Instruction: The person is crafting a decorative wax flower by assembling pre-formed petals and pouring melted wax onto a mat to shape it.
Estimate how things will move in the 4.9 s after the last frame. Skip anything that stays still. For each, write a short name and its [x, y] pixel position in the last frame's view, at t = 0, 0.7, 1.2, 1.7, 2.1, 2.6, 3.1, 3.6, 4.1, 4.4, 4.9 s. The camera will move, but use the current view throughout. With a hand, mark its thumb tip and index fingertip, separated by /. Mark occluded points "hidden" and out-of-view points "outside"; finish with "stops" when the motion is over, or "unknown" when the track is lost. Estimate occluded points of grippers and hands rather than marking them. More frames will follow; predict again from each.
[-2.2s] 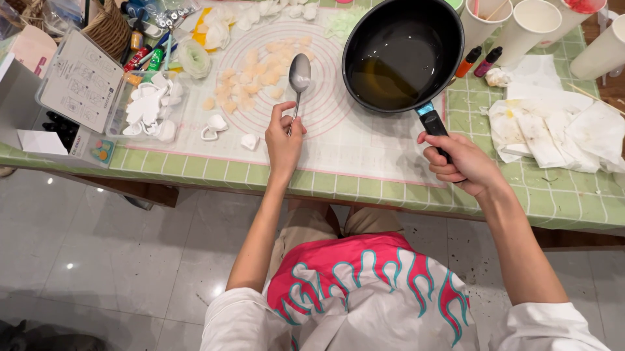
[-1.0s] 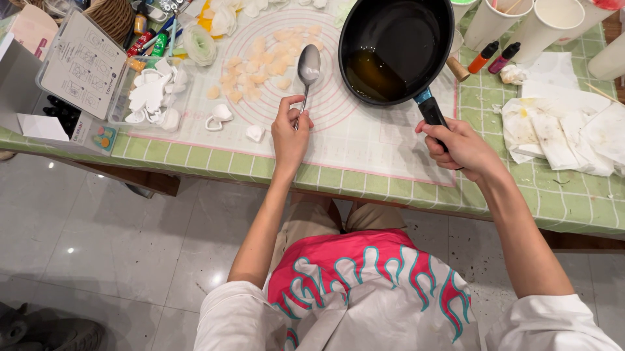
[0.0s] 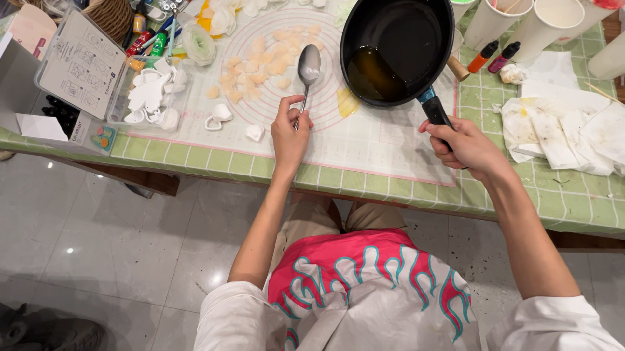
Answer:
black saucepan: [397, 50] [406, 48] [409, 49] [409, 49] [406, 48] [413, 41] [443, 25] [603, 45] [611, 91] [612, 94] [599, 92]
metal spoon: [308, 78] [307, 79] [308, 82] [307, 82] [309, 82] [324, 79] [347, 93] [333, 72] [326, 74] [330, 73] [340, 72]
left hand: [305, 113]/[302, 100] [303, 115]/[302, 101] [303, 116]/[302, 103] [303, 116]/[302, 103] [304, 115]/[302, 104] [312, 116]/[312, 102] [324, 129]/[328, 116] [307, 92]/[307, 92] [302, 92]/[303, 84] [308, 86]/[309, 79] [317, 82]/[321, 79]
right hand: [431, 130]/[424, 132] [441, 130]/[432, 132] [442, 131]/[434, 134] [443, 130]/[434, 134] [442, 130]/[433, 134] [445, 125]/[434, 128] [461, 114]/[449, 119] [580, 135]/[563, 136] [588, 163]/[573, 163] [595, 163]/[573, 164] outside

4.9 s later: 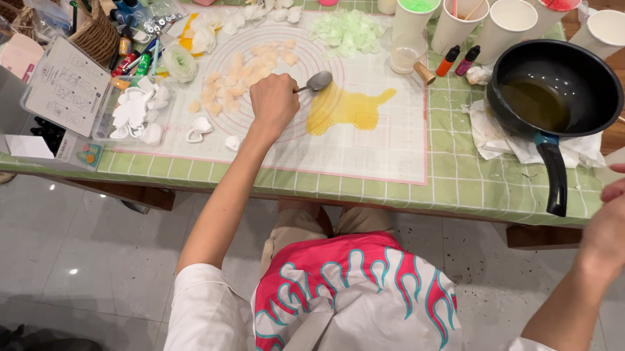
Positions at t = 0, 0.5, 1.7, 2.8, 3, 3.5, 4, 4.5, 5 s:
metal spoon: [311, 85] [323, 92] [340, 96] [369, 97] [343, 93] [351, 98] [320, 89] [355, 101] [369, 110]
left hand: [290, 95]/[294, 92] [300, 104]/[305, 100] [317, 105]/[322, 103] [348, 108]/[351, 108] [321, 102]/[325, 105] [329, 109]/[333, 112] [300, 104]/[302, 105] [331, 117]/[336, 116] [339, 125]/[346, 123]
right hand: outside/[599, 207] [464, 78]/[432, 100] [445, 88]/[414, 109] [458, 88]/[424, 106] [455, 88]/[423, 107] stops

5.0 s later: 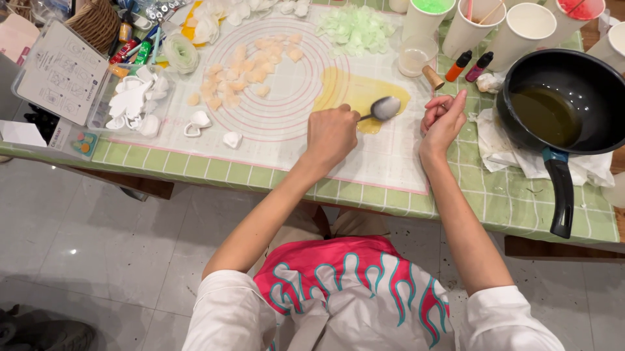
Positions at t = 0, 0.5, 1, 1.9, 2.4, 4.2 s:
metal spoon: [377, 112] [352, 122] [317, 117] [315, 127] [299, 121] [327, 89]
left hand: [345, 126]/[352, 125] [323, 138]/[328, 137] [297, 134]/[298, 130] [292, 144]/[294, 139] [273, 139]/[274, 132] [300, 102]/[304, 97]

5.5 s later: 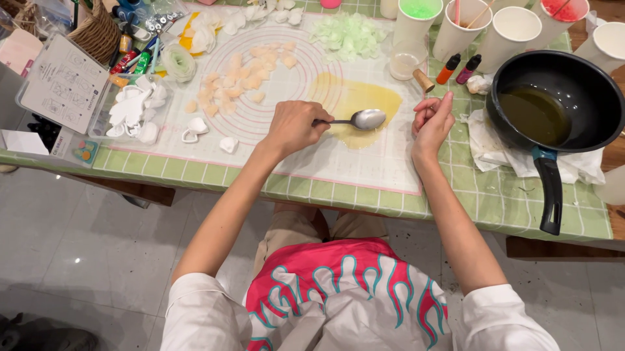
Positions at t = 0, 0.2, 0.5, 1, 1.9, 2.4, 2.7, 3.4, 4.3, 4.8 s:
metal spoon: [356, 121] [352, 128] [351, 133] [358, 124] [356, 95] [363, 94] [346, 94] [314, 82] [309, 100] [315, 86]
left hand: [324, 127]/[328, 123] [320, 130]/[325, 126] [319, 133]/[324, 129] [325, 125]/[331, 121] [331, 102]/[336, 100] [340, 102]/[342, 102] [325, 104]/[327, 104] [295, 93]/[295, 92] [285, 113]/[289, 107] [284, 105]/[292, 100]

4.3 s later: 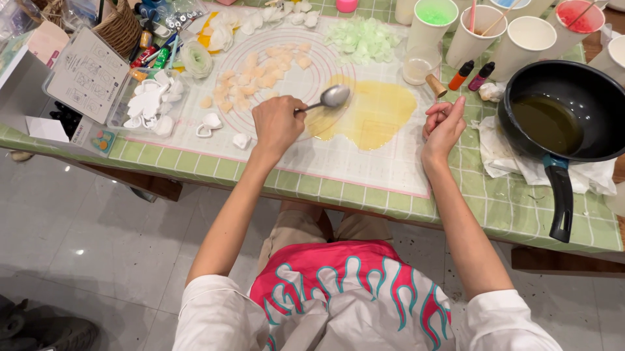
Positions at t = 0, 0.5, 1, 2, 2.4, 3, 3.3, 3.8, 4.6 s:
metal spoon: [325, 100] [332, 87] [335, 88] [369, 93] [381, 105] [376, 119] [384, 120] [377, 117] [357, 99]
left hand: [300, 112]/[305, 106] [301, 103]/[309, 100] [312, 101]/[314, 96] [348, 97]/[349, 98] [355, 109]/[358, 107] [350, 121]/[355, 119] [355, 125]/[360, 123] [353, 124]/[355, 121] [333, 111]/[336, 109]

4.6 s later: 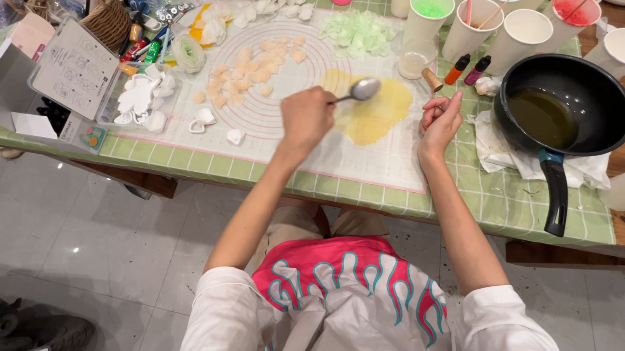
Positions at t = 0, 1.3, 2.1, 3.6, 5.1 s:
metal spoon: [354, 94] [336, 93] [329, 84] [518, 98] [521, 106]
left hand: [330, 105]/[334, 104] [304, 108]/[312, 103] [304, 95]/[302, 95] [489, 92]/[496, 84] [483, 93]/[486, 94]
right hand: [462, 94]/[430, 111] [462, 93]/[430, 110] [462, 96]/[428, 113] [436, 107]/[437, 104] [439, 105]/[433, 103]

